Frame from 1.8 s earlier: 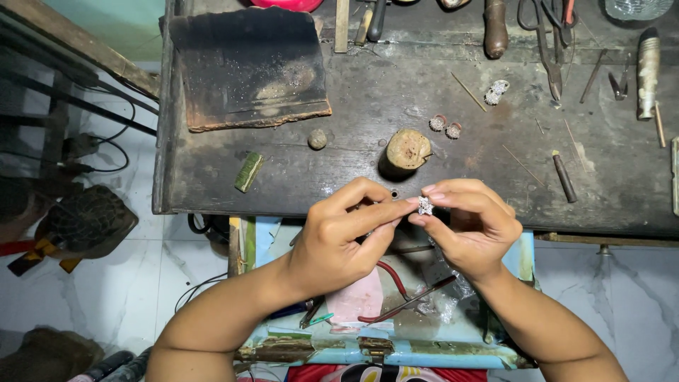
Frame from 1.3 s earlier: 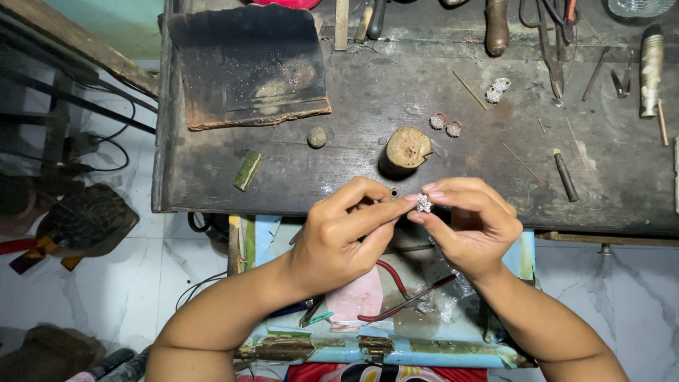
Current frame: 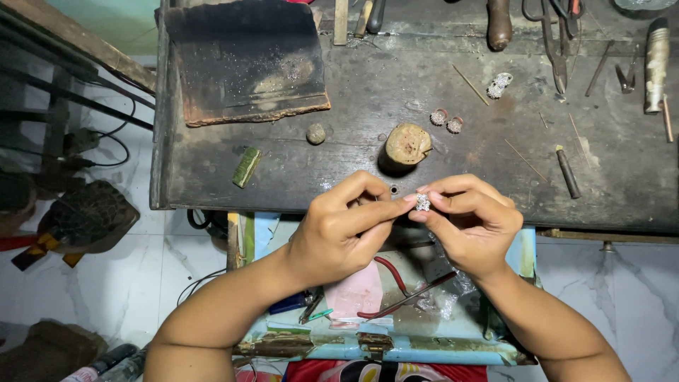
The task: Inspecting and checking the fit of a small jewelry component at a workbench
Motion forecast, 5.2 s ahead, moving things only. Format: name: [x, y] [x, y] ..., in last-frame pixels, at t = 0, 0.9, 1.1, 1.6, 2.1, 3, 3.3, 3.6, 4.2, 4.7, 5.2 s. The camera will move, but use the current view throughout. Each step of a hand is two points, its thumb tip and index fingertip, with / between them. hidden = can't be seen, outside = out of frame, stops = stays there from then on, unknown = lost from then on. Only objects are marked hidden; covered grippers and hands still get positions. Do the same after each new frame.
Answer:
left hand: [390, 208]/[412, 205] [390, 214]/[417, 211] [394, 215]/[417, 209] [395, 213]/[416, 206] [388, 215]/[412, 211] [391, 214]/[413, 205] [390, 213]/[412, 210] [391, 213]/[413, 210] [394, 218]/[411, 218] stops
right hand: [417, 206]/[432, 207] [414, 213]/[434, 211] [415, 215]/[433, 210] [413, 214]/[433, 207] [417, 208]/[433, 213] [415, 214]/[434, 202] [414, 214]/[434, 203] [412, 217]/[434, 207] stops

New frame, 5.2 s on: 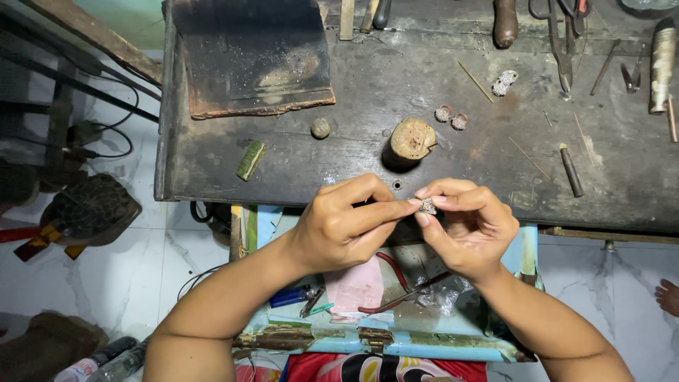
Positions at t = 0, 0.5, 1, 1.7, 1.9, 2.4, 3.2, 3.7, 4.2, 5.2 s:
small star-shaped silver jewelry piece: [426, 207] [426, 207] [422, 203] [434, 200] [430, 198] [413, 197] [421, 193] [421, 192] [423, 190] [427, 185]
left hand: [399, 207]/[413, 211] [402, 209]/[413, 210] [399, 207]/[411, 200] [315, 148]/[322, 139] [304, 148]/[314, 136] [298, 154]/[316, 138] [306, 185]/[317, 179] [305, 179]/[311, 178] [303, 181]/[313, 177] [309, 180]/[318, 173]
right hand: [416, 214]/[435, 205] [415, 213]/[434, 206] [417, 212]/[438, 203] [426, 213]/[449, 200] [420, 210]/[444, 199] [403, 208]/[427, 199] [417, 201]/[437, 191] [416, 201]/[437, 191] [418, 199]/[439, 187] [421, 197]/[435, 175]

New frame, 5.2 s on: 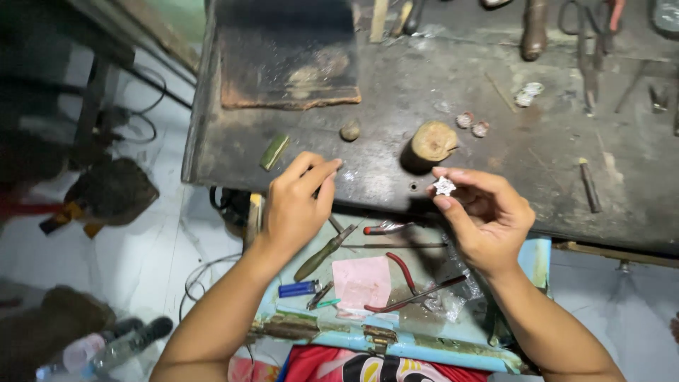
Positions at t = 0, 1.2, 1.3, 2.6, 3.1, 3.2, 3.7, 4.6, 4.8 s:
small star-shaped silver jewelry piece: [443, 187] [449, 196] [449, 196] [445, 199] [446, 201] [445, 201] [442, 202] [447, 211] [450, 212]
left hand: [329, 173]/[339, 167] [415, 200]/[441, 192] [415, 200]/[442, 192] [412, 200]/[437, 197] [414, 201]/[437, 200] [415, 201]/[438, 199] [415, 204]/[436, 204] [411, 214]/[435, 202] [417, 215]/[436, 202]
right hand: [437, 198]/[452, 178] [442, 206]/[457, 189] [442, 206]/[457, 189] [439, 209]/[455, 197] [439, 208]/[452, 206] [439, 207]/[452, 205] [435, 208]/[448, 210] [445, 220]/[462, 218] [447, 220]/[463, 220]

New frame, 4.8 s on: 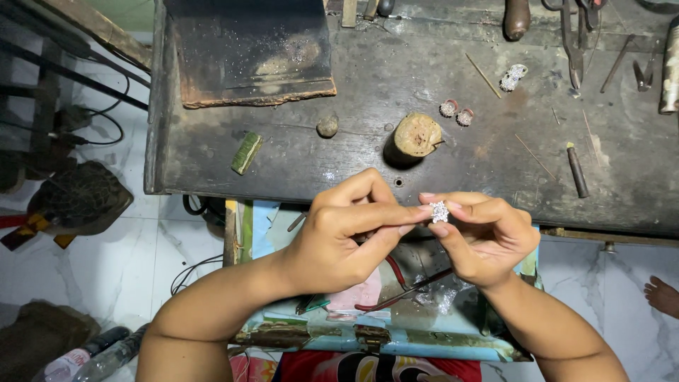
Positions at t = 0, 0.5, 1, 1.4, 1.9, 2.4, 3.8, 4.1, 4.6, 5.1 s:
small star-shaped silver jewelry piece: [439, 212] [439, 213] [438, 210] [438, 209] [436, 207] [435, 209] [439, 205] [438, 205] [435, 200] [455, 179]
left hand: [405, 222]/[425, 209] [411, 218]/[428, 203] [407, 213]/[428, 207] [405, 222]/[428, 206] [403, 223]/[430, 208] [409, 213]/[429, 211] [414, 209]/[427, 216] [418, 208]/[427, 213] [417, 206]/[424, 205] [304, 142]/[315, 132]
right hand: [437, 222]/[453, 220] [435, 224]/[454, 214] [432, 218]/[453, 206] [434, 218]/[454, 209] [426, 216]/[443, 208] [423, 216]/[438, 209] [431, 216]/[447, 208] [431, 215]/[446, 207] [425, 207]/[441, 199] [451, 188]/[471, 177]

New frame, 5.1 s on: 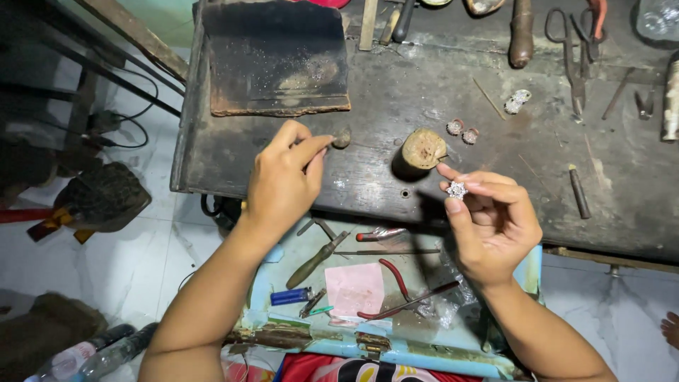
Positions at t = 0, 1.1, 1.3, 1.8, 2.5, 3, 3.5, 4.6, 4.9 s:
small star-shaped silver jewelry piece: [456, 190] [443, 192] [442, 190] [441, 192] [442, 192] [452, 197] [453, 203] [449, 206] [448, 207]
left hand: [320, 151]/[330, 142] [318, 194]/[330, 182] [319, 196]/[330, 183] [320, 196]/[331, 185] [320, 197]/[331, 185] [396, 198]/[415, 190] [404, 204]/[436, 191] [406, 208]/[437, 200] [405, 208]/[438, 198]
right hand: [452, 198]/[472, 189] [440, 198]/[457, 192] [440, 198]/[457, 192] [439, 199]/[455, 192] [443, 203]/[451, 188] [440, 210]/[463, 189] [442, 211]/[464, 198] [438, 210]/[459, 204] [438, 210]/[458, 205]

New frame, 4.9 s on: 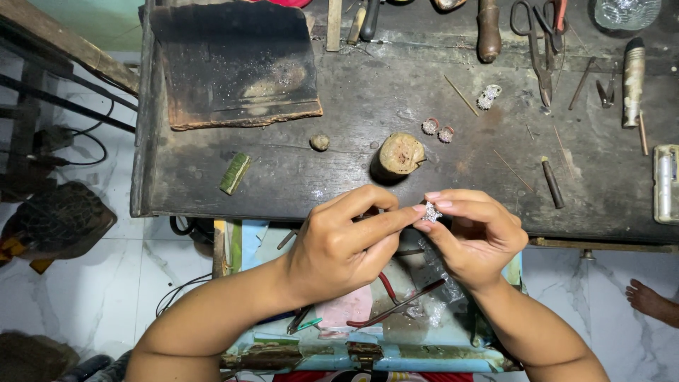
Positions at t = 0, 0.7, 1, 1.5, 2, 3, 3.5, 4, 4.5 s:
small star-shaped silver jewelry piece: [431, 212] [429, 215] [429, 216] [436, 218] [442, 221] [441, 220] [439, 220] [438, 224] [439, 229]
left hand: [388, 220]/[421, 208] [397, 222]/[421, 214] [400, 223]/[423, 218] [407, 223]/[428, 211] [414, 234]/[431, 218] [412, 226]/[429, 216] [409, 224]/[427, 220] [407, 234]/[423, 223] [408, 238]/[424, 230]
right hand: [420, 216]/[440, 209] [424, 219]/[437, 217] [424, 219]/[436, 219] [432, 221]/[442, 216] [435, 228]/[447, 220] [440, 226]/[454, 219] [437, 229]/[456, 222] [433, 232]/[454, 228] [436, 237]/[456, 234]

